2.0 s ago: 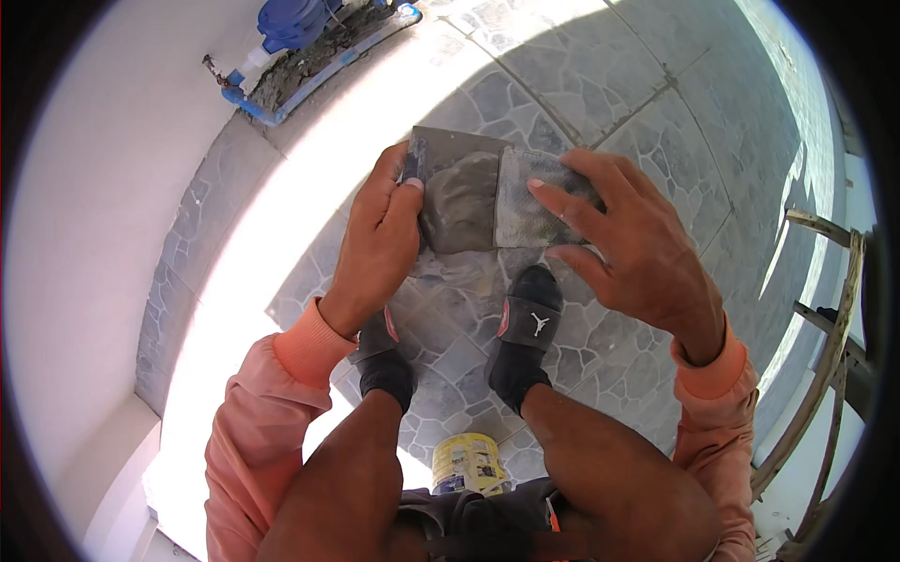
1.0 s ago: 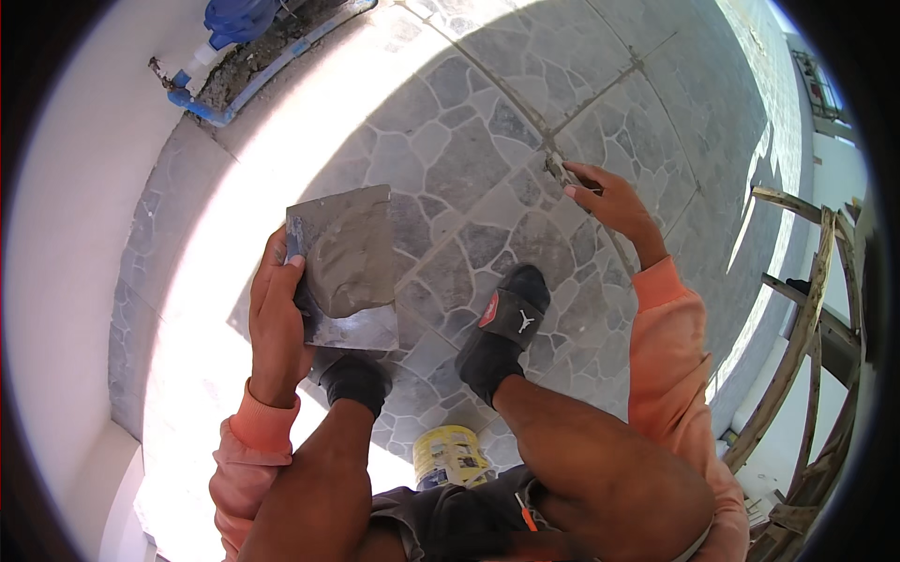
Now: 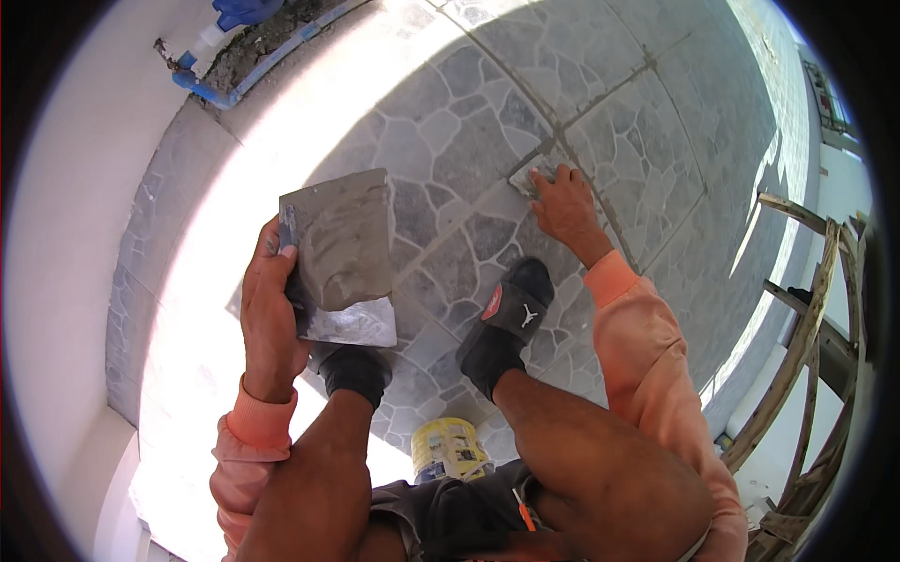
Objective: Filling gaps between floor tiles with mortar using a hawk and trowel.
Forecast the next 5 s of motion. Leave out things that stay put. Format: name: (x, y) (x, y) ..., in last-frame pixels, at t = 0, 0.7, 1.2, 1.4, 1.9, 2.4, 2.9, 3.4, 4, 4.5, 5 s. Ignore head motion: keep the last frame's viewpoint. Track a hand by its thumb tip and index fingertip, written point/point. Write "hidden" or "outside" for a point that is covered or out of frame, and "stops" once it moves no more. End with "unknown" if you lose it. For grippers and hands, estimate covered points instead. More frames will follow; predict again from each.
wide metal scraper (hawk) loaded with mortar: (339, 260) (331, 270) (331, 267) (327, 268) (326, 265) (328, 265) (322, 263) (327, 266) (317, 271) (312, 272) (320, 261)
small putty knife (trowel): (533, 177) (504, 197) (481, 208) (483, 226) (456, 232) (447, 260) (424, 268) (409, 276) (439, 273) (567, 142) (516, 177)
left hand: (285, 251)/(304, 213) (274, 267)/(294, 225) (274, 268)/(293, 225) (271, 266)/(292, 223) (271, 264)/(290, 224) (274, 264)/(290, 227) (279, 265)/(295, 230) (281, 268)/(295, 234) (275, 275)/(288, 240) (268, 274)/(282, 242) (276, 266)/(292, 231)
right hand: (534, 204)/(534, 172) (504, 225)/(504, 189) (482, 241)/(483, 206) (483, 253)/(485, 218) (455, 269)/(461, 230) (447, 290)/(447, 255) (429, 298)/(426, 266) (423, 305)/(414, 277) (449, 298)/(446, 263) (576, 155)/(581, 145) (518, 194)/(524, 182)

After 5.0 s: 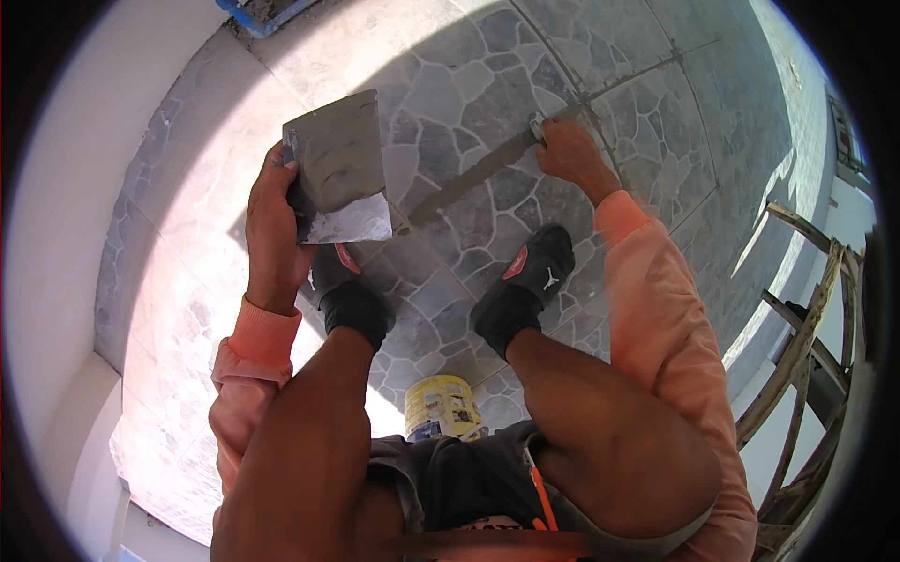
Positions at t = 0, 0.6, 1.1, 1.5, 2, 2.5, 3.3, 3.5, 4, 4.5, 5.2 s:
wide metal scraper (hawk) loaded with mortar: (337, 169) (337, 167) (333, 146) (746, 150) (782, 401) (764, 398) (752, 252) (717, 69) hidden hidden hidden
small putty knife (trowel): (540, 131) (396, 251) (566, 214) (718, 332) (791, 430) (771, 420) (681, 347) (653, 318) (622, 258) (610, 265) (591, 281)
left hand: (290, 167)/(312, 136) (287, 167)/(307, 136) (252, 139)/(293, 83) unknown
right hand: (542, 147)/(547, 137) (413, 257)/(413, 249) (614, 203)/(573, 198) (750, 344)/(727, 295) (755, 436)/(808, 434) (746, 434)/(781, 417) (710, 349)/(680, 333) (663, 324)/(652, 305) (617, 276)/(627, 253) (608, 284)/(616, 262) (591, 305)/(595, 284)

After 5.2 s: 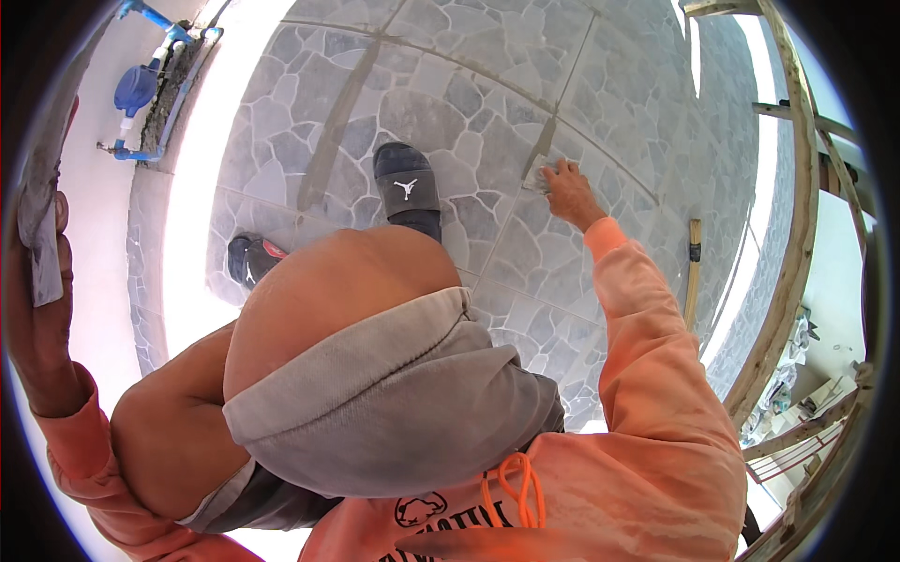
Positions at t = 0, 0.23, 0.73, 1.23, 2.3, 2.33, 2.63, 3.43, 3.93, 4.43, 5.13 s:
wide metal scraper (hawk) loaded with mortar: (45, 176) (43, 172) (51, 170) (51, 170) (41, 169) (41, 170) (42, 165) (49, 159) (58, 160) (59, 144) (61, 160)
small putty knife (trowel): (537, 174) (537, 185) (527, 208) (510, 232) (496, 266) (493, 267) (494, 269) (485, 274) (561, 153) (548, 127) (483, 268)
right hand: (553, 197)/(544, 175) (548, 209)/(541, 186) (540, 230)/(532, 207) (525, 251)/(515, 234) (507, 288)/(504, 272) (504, 289)/(501, 273) (505, 291)/(501, 274) (499, 297)/(494, 276) (563, 164)/(568, 158) (559, 144)/(554, 136) (488, 295)/(487, 282)

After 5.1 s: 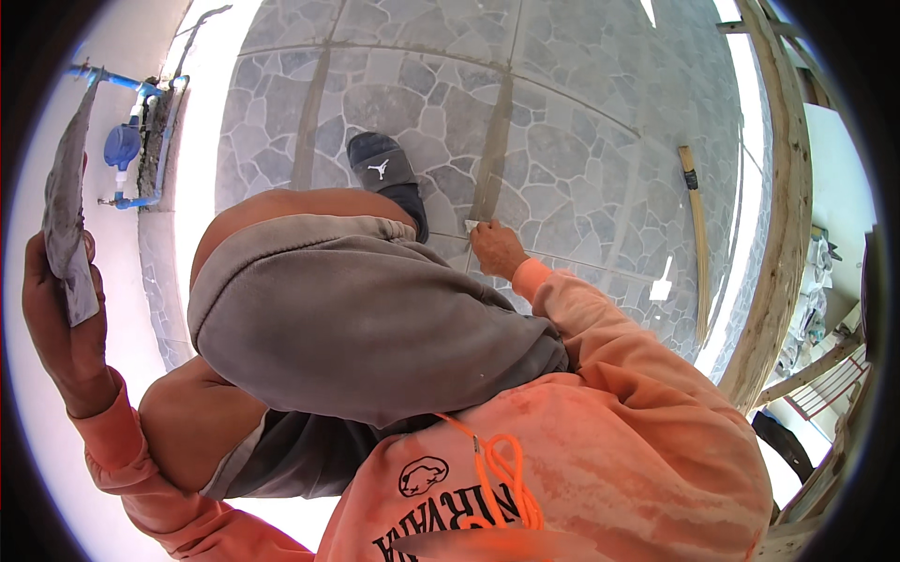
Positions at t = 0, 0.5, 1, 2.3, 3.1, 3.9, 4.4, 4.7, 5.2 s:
wide metal scraper (hawk) loaded with mortar: (67, 204) (121, 160) (214, 63) (180, 71) (211, 61) (204, 42) (131, 133) (92, 204) (72, 198)
small putty knife (trowel): (474, 229) (506, 192) outside (471, 55) (396, 72) (290, 16) (496, 99) (532, 94) (504, 87)
left hand: (70, 251)/(68, 232) (77, 183)/(99, 140) (145, 81)/(179, 51) (110, 101)/(152, 41) (129, 98)/(162, 45) (135, 87)/(166, 42) (76, 164)/(103, 118) (78, 235)/(78, 206) (81, 241)/(80, 214)
right hand: (485, 254)/(481, 242) (520, 195)/(506, 188) (528, 46)/outside (524, 83)/(473, 38) (466, 85)/(424, 44) (329, 80)/outside (512, 117)/(504, 95) (544, 103)/(540, 95) (518, 99)/(511, 92)

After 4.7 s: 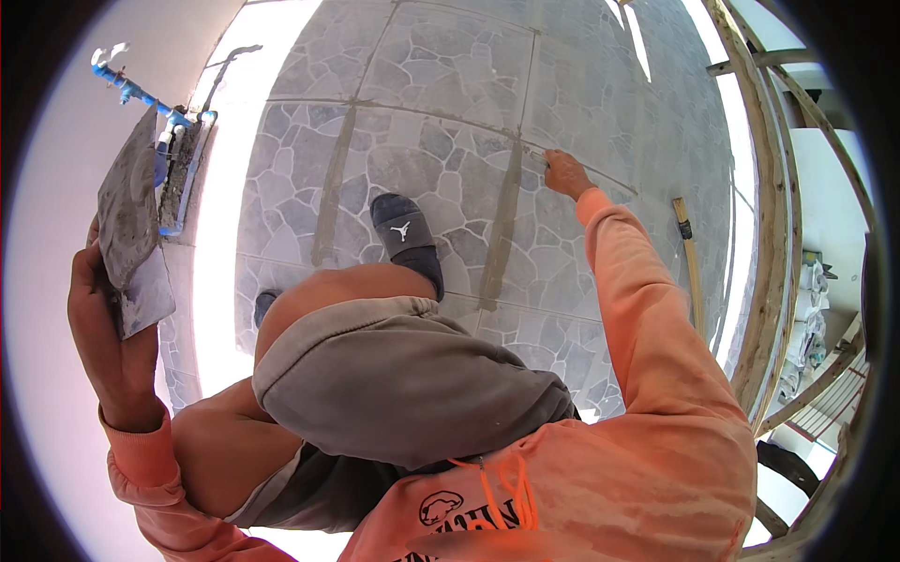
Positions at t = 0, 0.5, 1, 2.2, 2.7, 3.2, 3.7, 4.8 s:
wide metal scraper (hawk) loaded with mortar: (134, 228) (111, 215) (110, 198) (165, 133) (186, 183) (217, 230) (227, 306) (107, 405)
small putty knife (trowel): (539, 159) (514, 152) (484, 307) (588, 165) (412, 351) (422, 408) (414, 459) (333, 361)
yellow bucket: hidden hidden hidden hidden (453, 381) (466, 418) (472, 444) hidden
left hand: (116, 255)/(117, 225) (117, 261)/(118, 234) (116, 253)/(113, 225) (151, 175)/(140, 137) (117, 186)/(141, 161) (160, 235)/(156, 215) (160, 288)/(181, 259) (100, 436)/(92, 408)
right hand: (550, 167)/(546, 160) (527, 164)/(520, 157) (497, 328)/(493, 314) (600, 219)/(573, 191) (420, 372)/(424, 369) (431, 417)/(433, 419) (423, 464)/(424, 462) (337, 361)/(326, 343)

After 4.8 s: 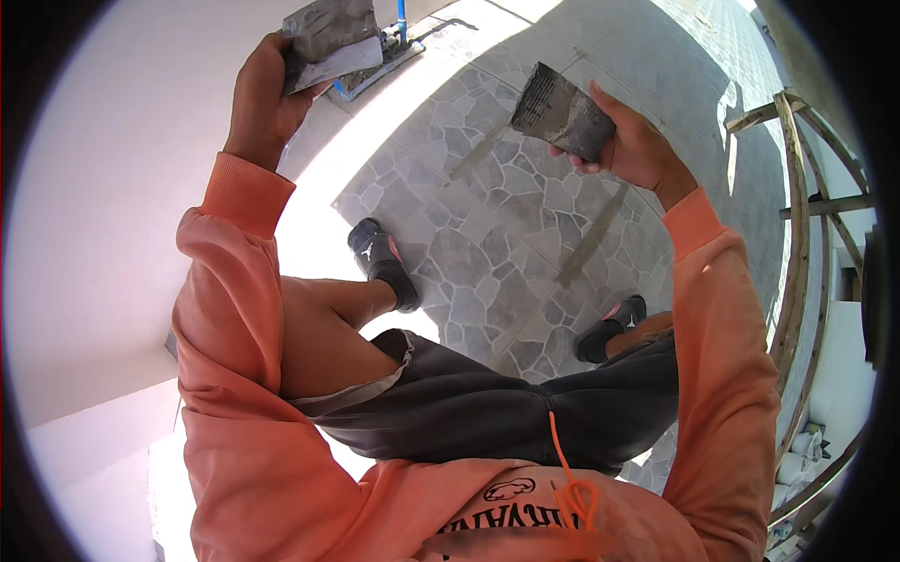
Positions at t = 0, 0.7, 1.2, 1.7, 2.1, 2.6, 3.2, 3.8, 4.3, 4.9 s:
wide metal scraper (hawk) loaded with mortar: (333, 39) (278, 141) (327, 160) (328, 172) (320, 198) (325, 206) (320, 220) (319, 218) (324, 220) (334, 221)
small putty knife (trowel): (562, 114) (415, 101) (356, 122) (351, 142) (385, 112) (382, 110) (378, 114) (386, 114) (400, 130) (417, 135)
left hand: (299, 40)/(307, 34) (247, 141)/(262, 125) (300, 162)/(307, 148) (303, 176)/(310, 163) (297, 203)/(303, 190) (304, 210)/(309, 199) (299, 227)/(303, 214) (297, 223)/(302, 211) (300, 223)/(307, 213) (309, 224)/(318, 213)
right hand: (592, 91)/(554, 113) (452, 120)/(405, 89) (385, 127)/(350, 116) (378, 139)/(345, 138) (380, 101)/(389, 111) (387, 108)/(380, 107) (395, 108)/(375, 112) (404, 106)/(383, 113) (415, 116)/(395, 125) (434, 127)/(411, 134)

